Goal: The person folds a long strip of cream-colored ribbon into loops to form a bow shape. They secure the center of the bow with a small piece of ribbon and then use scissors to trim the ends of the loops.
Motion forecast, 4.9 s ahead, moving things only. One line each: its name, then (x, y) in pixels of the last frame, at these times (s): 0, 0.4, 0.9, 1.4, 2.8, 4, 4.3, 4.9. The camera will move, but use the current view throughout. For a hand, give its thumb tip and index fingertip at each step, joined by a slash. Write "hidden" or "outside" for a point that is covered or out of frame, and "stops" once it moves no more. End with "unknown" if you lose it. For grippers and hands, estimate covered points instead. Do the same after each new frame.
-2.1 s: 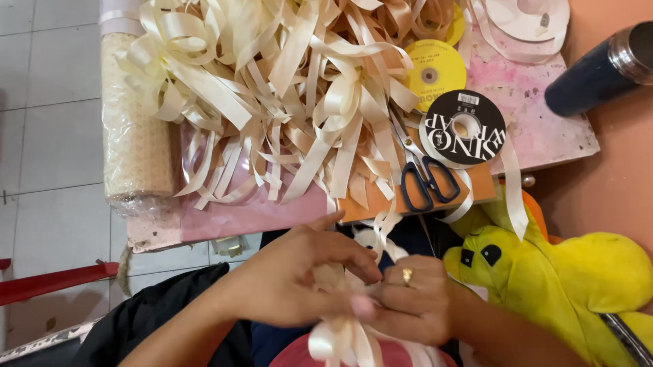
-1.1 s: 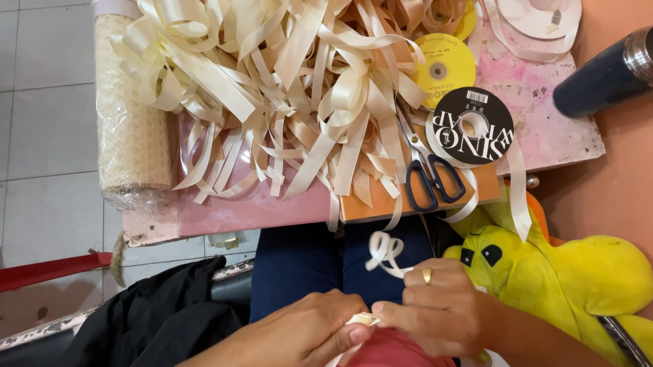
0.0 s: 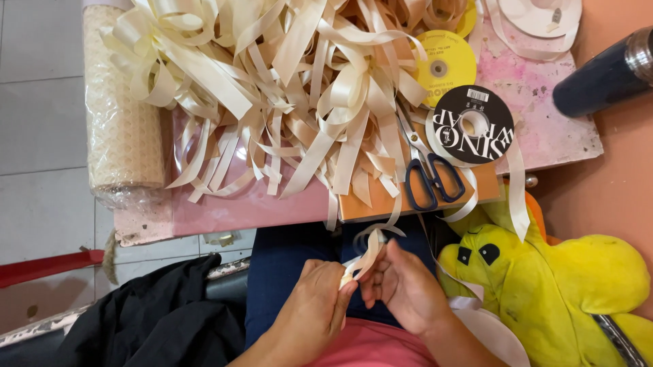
cream ribbon bow: (354, 270) (357, 271) (360, 273) (363, 280) (360, 255) (370, 259) (361, 257) (351, 263)
left hand: (352, 283)/(342, 296) (359, 283)/(347, 295) (362, 283)/(350, 297) (372, 292)/(357, 303) (364, 267)/(349, 275) (377, 274)/(361, 276) (357, 252)/(343, 260) (355, 269)/(350, 282)
right hand: (391, 243)/(363, 270) (378, 268)/(391, 269) (363, 268)/(384, 267) (363, 264)/(357, 258) (373, 233)/(380, 215) (370, 252)/(358, 245) (374, 278)/(378, 296) (394, 232)/(393, 259)

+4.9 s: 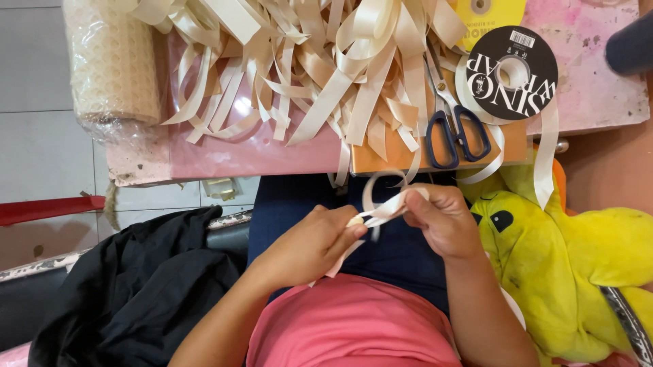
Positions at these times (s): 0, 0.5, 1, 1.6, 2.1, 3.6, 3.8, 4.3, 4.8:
cream ribbon bow: (359, 220) (351, 234) (388, 282) (348, 238) (362, 226) (380, 306) (364, 284) (400, 295) (375, 290)
left hand: (363, 226)/(356, 240) (346, 238)/(358, 255) (406, 352)/(413, 324) (361, 239)/(344, 240) (378, 220)/(358, 214) (341, 268)/(338, 310) (326, 238)/(329, 281) (390, 291)/(376, 279) (381, 267)/(372, 267)
right hand: (408, 191)/(403, 219) (401, 162)/(375, 165) (350, 189)/(334, 189) (505, 134)/(448, 143) (435, 216)/(400, 160) (440, 222)/(427, 227) (444, 230)/(426, 233) (397, 259)/(396, 253) (383, 260)/(373, 259)

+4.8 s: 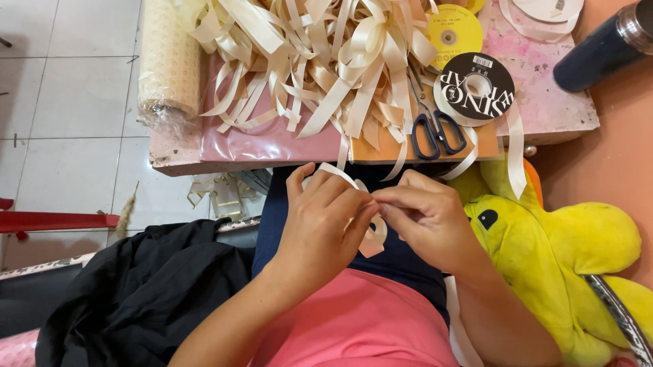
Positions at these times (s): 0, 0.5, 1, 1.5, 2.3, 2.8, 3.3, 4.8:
cream ribbon bow: (371, 226) (380, 215) (374, 205) (372, 225) (358, 236) (372, 239) (371, 252) (394, 268)
left hand: (375, 203)/(368, 204) (390, 230)/(390, 167) (302, 173)/(332, 196) (251, 202)/(247, 253) (370, 247)/(361, 177) (355, 242)/(356, 250) (366, 267)/(357, 243) (375, 274)/(358, 263)
right hand: (378, 204)/(369, 200) (392, 206)/(391, 218) (411, 179)/(409, 178) (440, 163)/(466, 193) (373, 208)/(373, 194) (367, 256)/(386, 231) (381, 262)/(387, 249) (383, 234)/(421, 245)

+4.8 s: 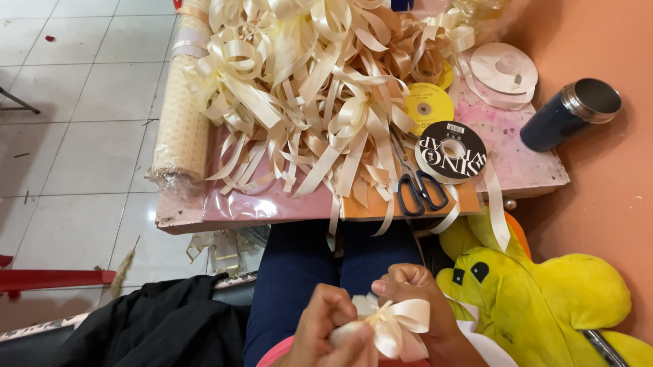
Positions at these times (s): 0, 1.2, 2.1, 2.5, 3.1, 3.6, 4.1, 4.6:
cream ribbon bow: (386, 320) (374, 283) (348, 246) (350, 253) (335, 253) (358, 221) (385, 160) outside
left hand: (366, 327)/(350, 316) (326, 289)/(363, 270) (328, 247)/(334, 219) (351, 263)/(352, 251) (328, 256)/(335, 229) (337, 221)/(338, 183) (293, 219)/(272, 180) (269, 204)/(265, 192)
right hand: (374, 286)/(411, 296) (372, 271)/(367, 273) (383, 270)/(381, 243) (375, 261)/(368, 250) (425, 255)/(417, 249) (372, 213)/(374, 187) (389, 142)/(390, 138) outside

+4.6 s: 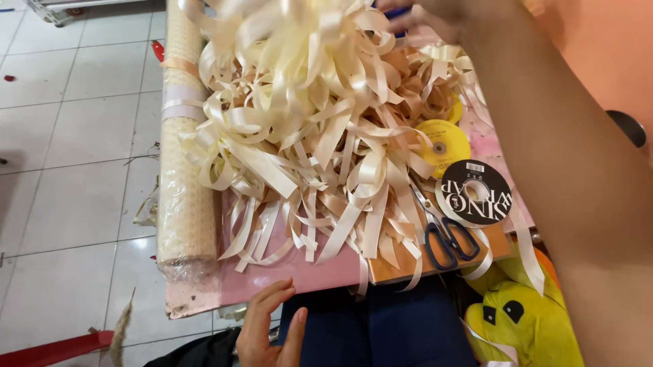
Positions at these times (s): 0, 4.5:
black-labeled ribbon spool: (475, 192) (536, 173)
right hand: outside (534, 169)/(561, 156)

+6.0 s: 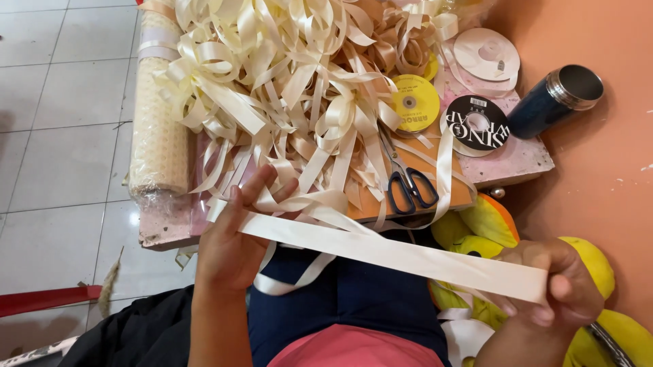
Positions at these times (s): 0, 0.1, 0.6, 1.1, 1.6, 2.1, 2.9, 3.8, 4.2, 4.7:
long cream ribbon strip: (377, 251) (390, 252) (385, 295) (319, 301) (342, 272) (389, 294) (383, 270) (386, 283) (387, 283) (380, 291)
left hand: (234, 187)/(271, 170) (231, 187)/(274, 171) (218, 232)/(226, 203) (327, 280)/(328, 239) (237, 226)/(231, 204) (364, 279)/(372, 275) (372, 273)/(372, 260) (373, 280)/(372, 276) (374, 280)/(373, 275) (371, 281)/(376, 279)
right hand: (556, 285)/(544, 305) (566, 290)/(556, 314) (615, 307)/(614, 314) (332, 317)/(328, 260) (437, 288)/(431, 288) (394, 279)/(405, 297) (378, 270)/(382, 269) (384, 273)/(385, 261) (385, 272)/(386, 262) (380, 282)/(382, 274)

